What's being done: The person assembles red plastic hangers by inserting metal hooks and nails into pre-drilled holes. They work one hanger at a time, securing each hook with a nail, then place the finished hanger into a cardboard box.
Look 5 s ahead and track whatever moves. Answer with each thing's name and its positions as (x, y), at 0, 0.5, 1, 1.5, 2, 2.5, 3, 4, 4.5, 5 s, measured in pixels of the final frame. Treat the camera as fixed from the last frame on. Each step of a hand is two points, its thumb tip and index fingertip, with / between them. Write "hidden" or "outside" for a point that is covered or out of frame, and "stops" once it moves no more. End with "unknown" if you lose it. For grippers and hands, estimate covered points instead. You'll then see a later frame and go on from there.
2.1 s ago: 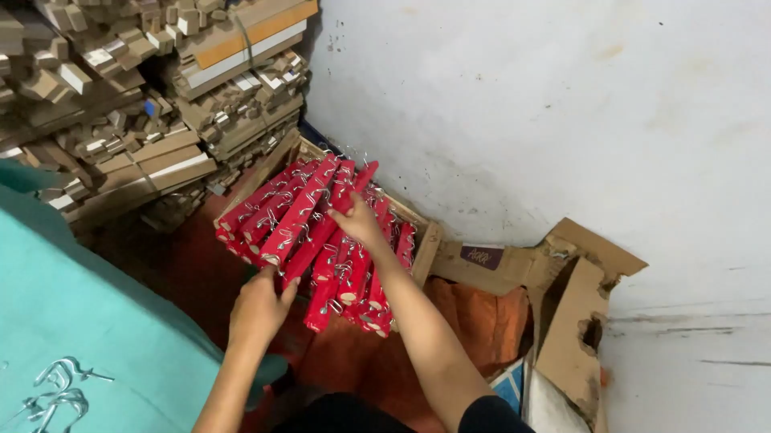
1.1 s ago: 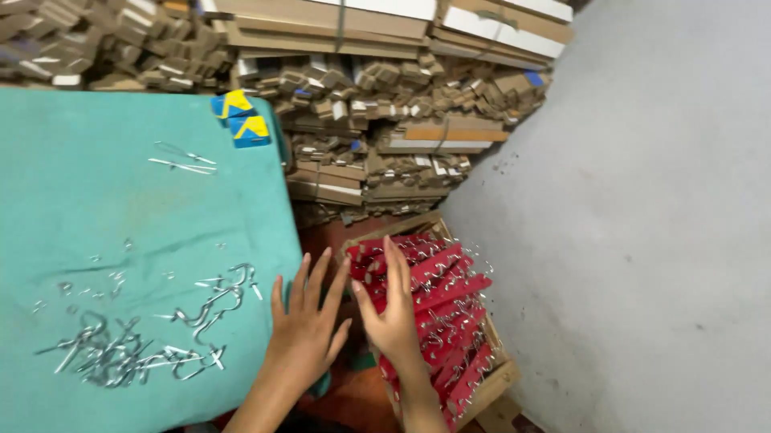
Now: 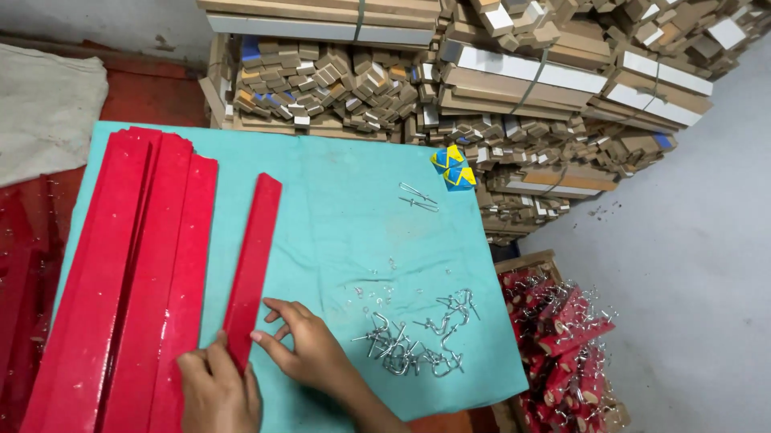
long red drilled hanger strip: (251, 277) (262, 274) (317, 284) (313, 271) (315, 268) (319, 264) stops
small metal screw eye: hidden hidden hidden hidden (380, 264) (380, 272) (341, 191) (327, 187) (323, 184) (323, 181)
left hand: (247, 361)/(220, 333) (261, 359)/(254, 321) (325, 351)/(305, 298) (331, 349)/(313, 296) (336, 322)/(316, 278) (336, 234)/(321, 196) stops
right hand: (255, 337)/(262, 300) (260, 304)/(280, 276) (315, 264)/(332, 263) (384, 270)/(384, 252) (388, 265)/(381, 266) (382, 283)/(382, 276) (344, 194)/(340, 187) (325, 186)/(330, 188) (317, 188)/(321, 180) (321, 185)/(319, 175)

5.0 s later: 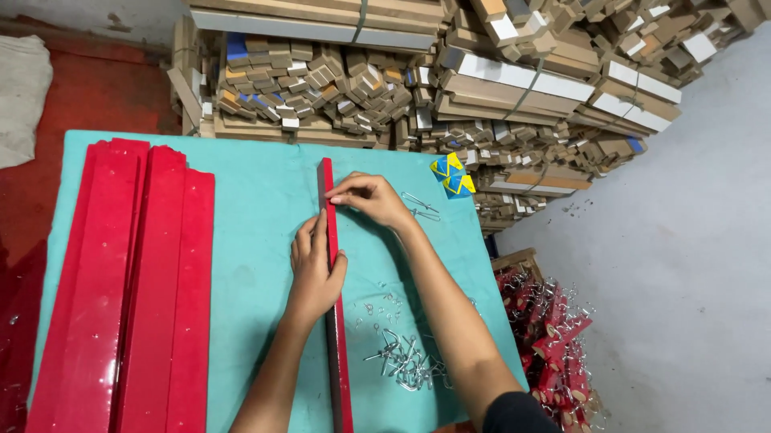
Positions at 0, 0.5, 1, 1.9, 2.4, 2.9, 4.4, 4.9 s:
left hand: (342, 256)/(324, 210) (340, 256)/(324, 211) (341, 257)/(324, 211) (341, 257)/(325, 210) (342, 257)/(326, 211) (346, 259)/(330, 215) (366, 419)/(341, 345) (361, 423)/(338, 344)
right hand: (328, 202)/(325, 192) (323, 202)/(322, 185) (322, 197)/(332, 202) (324, 200)/(334, 204) (328, 202)/(337, 200) (336, 195)/(344, 201) (348, 375)/(348, 375) (340, 391)/(343, 384)

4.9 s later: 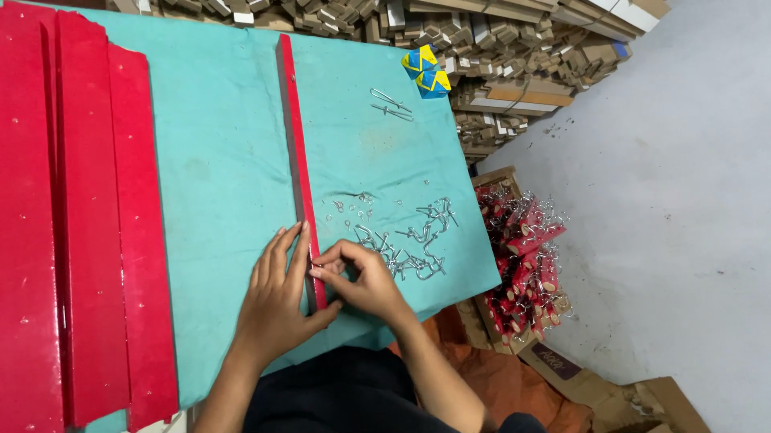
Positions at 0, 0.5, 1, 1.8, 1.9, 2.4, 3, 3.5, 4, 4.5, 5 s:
long red drilled hanger strip: (300, 173) (301, 174) (300, 171) (297, 167) (295, 165) (299, 166) (301, 164) (302, 162) (304, 164) (286, 167) (283, 179)
small metal screw eye: (314, 266) (313, 260) (311, 265) (306, 259) (305, 259) (310, 254) (309, 254) (309, 256) (304, 249) (269, 259) hidden
metal wire hook with screw: hidden hidden hidden hidden hidden hidden hidden hidden (449, 209) (447, 208) (389, 171)
left hand: (337, 304)/(308, 228) (341, 304)/(290, 225) (339, 302)/(285, 223) (326, 303)/(283, 222) (323, 303)/(281, 222) (325, 301)/(282, 219) (322, 305)/(284, 222) (319, 297)/(288, 223) (315, 295)/(290, 226) (311, 292)/(289, 235) (326, 328)/(292, 240)
right hand: (313, 272)/(316, 267) (309, 264)/(325, 269) (308, 273)/(319, 263) (299, 258)/(316, 272) (297, 261)/(313, 271) (303, 250)/(328, 264) (305, 252)/(322, 269) (304, 260)/(314, 256) (305, 252)/(316, 260) (448, 214)/(451, 214) (381, 176)/(382, 171)

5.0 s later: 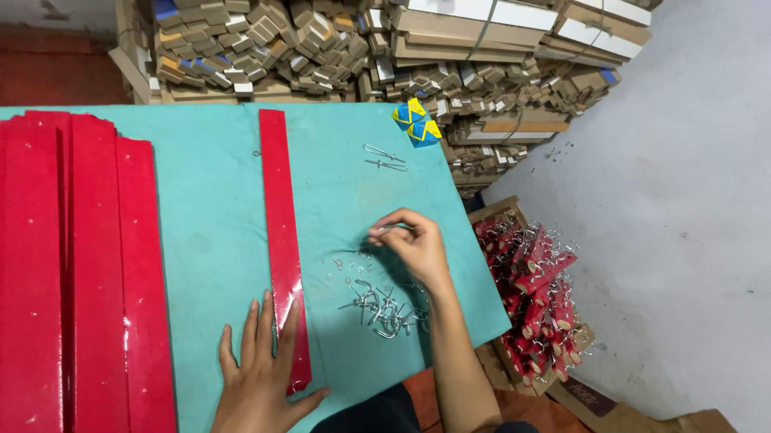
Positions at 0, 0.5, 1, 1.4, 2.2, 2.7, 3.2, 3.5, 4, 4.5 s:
long red drilled hanger strip: (283, 243) (273, 255) (208, 344) (275, 188) (284, 217) (285, 215) (286, 217) (282, 218) (260, 216) (262, 217)
metal wire hook with screw: (383, 231) (309, 213) (240, 255) (272, 212) (291, 195) (286, 194) (276, 208) (254, 206) stops
metal wire hook with screw: hidden hidden hidden hidden hidden hidden hidden hidden (403, 257) (362, 241)
left hand: (332, 390)/(293, 305) (294, 395)/(293, 332) unknown
right hand: (377, 232)/(378, 226) (311, 219)/(309, 215) (252, 301)/(250, 298) (275, 230)/(277, 226) (298, 213)/(295, 210) (298, 215)/(294, 212) (298, 221)/(289, 219) (307, 226)/(299, 199) (405, 264)/(409, 261) (362, 243)/(369, 236)

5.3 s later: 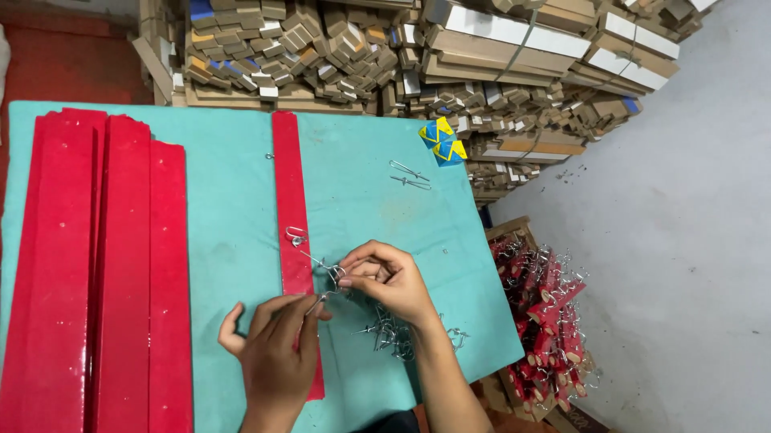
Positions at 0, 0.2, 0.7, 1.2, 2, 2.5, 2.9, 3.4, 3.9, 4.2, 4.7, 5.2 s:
metal wire hook with screw: (330, 269) (335, 264) (341, 262) (340, 268) (327, 276) (335, 281) (338, 292) (339, 221) (309, 161) (308, 161) (288, 160) (287, 160)
metal wire hook with screw: (320, 298) (324, 291) (330, 277) (314, 289) (308, 273) (326, 283) (324, 306) (303, 308) (297, 311) (298, 311) (302, 303) (302, 313)
left hand: (314, 306)/(323, 304) (330, 305)/(321, 294) (330, 291)/(331, 294) (319, 290)/(323, 290) (306, 283)/(308, 269) (318, 288)/(329, 268) (313, 294)/(327, 272) (288, 313)/(314, 279) (277, 336)/(305, 288) (278, 340)/(305, 290) (279, 338)/(306, 287) (283, 336)/(305, 290)
right hand: (342, 280)/(344, 264) (344, 279)/(349, 262) (343, 278)/(350, 257) (344, 281)/(351, 260) (339, 289)/(334, 268) (339, 292)/(344, 264) (343, 302)/(337, 295) (324, 232)/(323, 229) (291, 165)/(306, 173) (288, 169)/(304, 173) (278, 164)/(296, 165) (263, 161)/(280, 154)

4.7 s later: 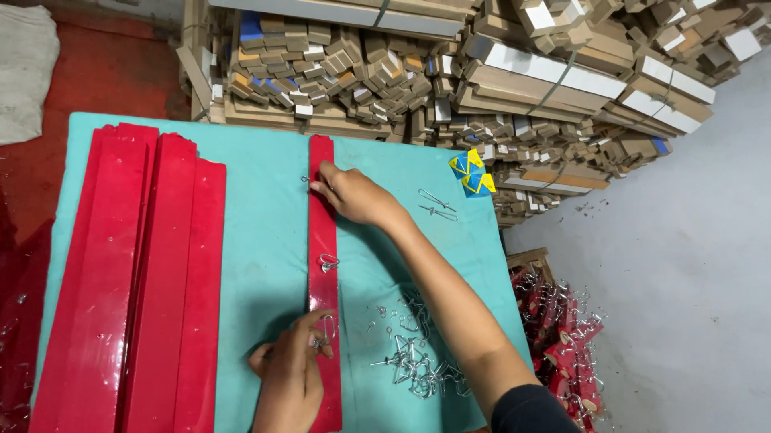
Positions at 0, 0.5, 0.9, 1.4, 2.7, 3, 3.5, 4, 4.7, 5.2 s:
long red drilled hanger strip: (323, 271) (322, 272) (322, 270) (324, 280) (323, 273) (323, 277) (327, 286) (324, 282) stops
metal wire hook with screw: (323, 186) (322, 186) (321, 186) (320, 186) (321, 191) (318, 192) (326, 203) stops
metal wire hook with screw: (325, 331) (323, 341) (320, 344) (315, 358) (341, 346) (340, 349) (327, 340) (363, 185) (337, 168) (339, 172)
left hand: (300, 365)/(330, 315) (304, 363)/(328, 318) (300, 366)/(327, 321) (297, 374)/(325, 335) (318, 380)/(344, 335) (313, 374)/(338, 331) (302, 336)/(296, 313) (329, 348)/(312, 312) stops
right hand: (312, 189)/(329, 191) (297, 184)/(314, 178) (303, 185)/(313, 180) (306, 196)/(316, 188) (321, 197)/(332, 206) (320, 198)/(330, 205) (341, 351)/(323, 327) (362, 198)/(362, 191) (346, 184)/(349, 173) (339, 172)/(338, 168)

